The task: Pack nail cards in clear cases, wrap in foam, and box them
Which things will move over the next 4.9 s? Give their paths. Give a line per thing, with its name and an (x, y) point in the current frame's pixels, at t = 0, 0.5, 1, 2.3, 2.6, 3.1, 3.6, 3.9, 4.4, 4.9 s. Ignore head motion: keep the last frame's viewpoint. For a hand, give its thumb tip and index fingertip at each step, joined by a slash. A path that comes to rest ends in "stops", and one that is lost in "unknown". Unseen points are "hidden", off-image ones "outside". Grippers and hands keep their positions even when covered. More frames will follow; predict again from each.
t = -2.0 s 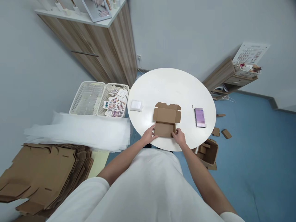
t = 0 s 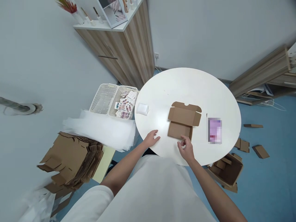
small brown cardboard mailer box: (182, 123) (182, 123) (182, 123) (182, 123) (182, 123) (183, 124) (182, 122) (180, 128) (180, 132) (179, 132)
white foam-wrapped case: (142, 109) (142, 109) (142, 108) (183, 131) (183, 131) (181, 131) (181, 131) (181, 131) hidden hidden
left hand: (160, 137)/(158, 131) (140, 117)/(137, 111) (142, 115)/(139, 108) (177, 136)/(177, 134) (176, 134)/(176, 130) (168, 109)/(171, 114) (162, 111)/(171, 114) (161, 115)/(171, 117) (171, 128)/(172, 126) (169, 132)/(164, 123)
right hand: (180, 143)/(181, 136) (150, 125)/(152, 120) (145, 113)/(148, 109) (185, 138)/(183, 133) (186, 138)/(185, 133) (207, 117)/(197, 118) (201, 120)/(195, 116) (200, 127)/(193, 121) (196, 133)/(192, 129) (190, 135)/(195, 129)

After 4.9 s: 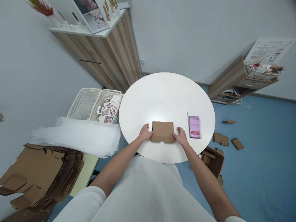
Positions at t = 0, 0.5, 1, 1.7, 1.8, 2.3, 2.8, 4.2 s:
small brown cardboard mailer box: (163, 132) (163, 131) (163, 128) (165, 128) (165, 128) (165, 129) (165, 130) (246, 187)
left hand: (153, 132)/(148, 125) (152, 134)/(151, 129) (156, 136)/(153, 126) (155, 128)/(154, 122) (155, 129)/(155, 122) (155, 126)/(155, 123) (155, 131)/(156, 124) (236, 179)/(240, 172)
right hand: (173, 134)/(177, 128) (172, 137)/(174, 131) (174, 134)/(175, 128) (178, 127)/(174, 127) (178, 127)/(173, 129) (177, 129)/(175, 126) (176, 133)/(177, 131) (248, 202)/(255, 205)

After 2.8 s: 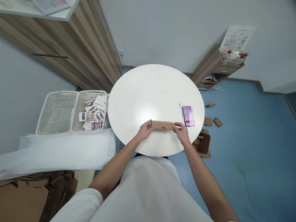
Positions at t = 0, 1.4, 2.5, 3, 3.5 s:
small brown cardboard mailer box: (163, 125) (234, 157) hidden hidden hidden
left hand: (153, 128)/(153, 121) (225, 153)/(227, 147) (200, 146)/(200, 141) (147, 139)/(147, 133) (136, 149)/(133, 143)
right hand: (175, 126)/(174, 123) (235, 167)/(239, 168) (211, 151)/(208, 148) (159, 136)/(158, 133) (147, 138)/(145, 136)

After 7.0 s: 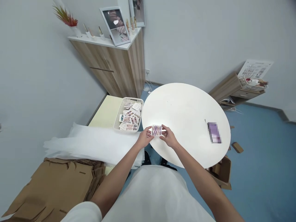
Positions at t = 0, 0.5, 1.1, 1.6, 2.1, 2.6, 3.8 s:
purple press-on nail card: (157, 131) (175, 138) (182, 142) (182, 144) (180, 144) (181, 145) (178, 144)
left hand: (153, 137)/(152, 127) (174, 145)/(170, 134) (181, 144)/(177, 137) (178, 141)/(177, 139) (176, 140)/(175, 139) (177, 142)/(176, 140) (176, 150)/(174, 141)
right hand: (160, 137)/(161, 125) (180, 144)/(179, 132) (188, 149)/(185, 138) (189, 148)/(186, 141) (188, 147)/(185, 139) (187, 151)/(184, 139) (184, 150)/(182, 139)

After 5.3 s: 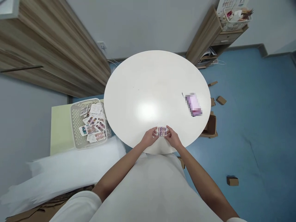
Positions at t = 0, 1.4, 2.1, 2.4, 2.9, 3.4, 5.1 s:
purple press-on nail card: (162, 131) (177, 131) (149, 133) (133, 136) (127, 133) (125, 131) (120, 123)
left hand: (158, 138)/(159, 129) (177, 136)/(173, 127) (141, 132)/(143, 132) (125, 134)/(127, 134) (123, 137)/(122, 131) (124, 137)/(120, 129) (125, 143)/(118, 135)
right hand: (167, 138)/(167, 127) (182, 137)/(180, 127) (155, 135)/(151, 125) (138, 137)/(134, 127) (132, 138)/(131, 127) (131, 134)/(128, 124) (129, 137)/(130, 124)

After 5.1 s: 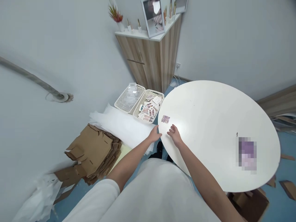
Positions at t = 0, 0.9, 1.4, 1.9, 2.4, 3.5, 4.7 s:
clear plastic case: hidden hidden hidden (127, 104) (137, 110) (199, 156) (214, 160)
left hand: (162, 134)/(160, 126) (135, 125)/(134, 121) (126, 100)/(124, 98) (124, 99)/(126, 100) (136, 110)/(132, 106) (195, 166)/(197, 147) (211, 171)/(211, 150)
right hand: (168, 132)/(173, 124) (149, 123)/(150, 121) (131, 102)/(133, 101) (129, 101)/(131, 100) (140, 108)/(143, 104) (204, 168)/(207, 150) (216, 172)/(217, 161)

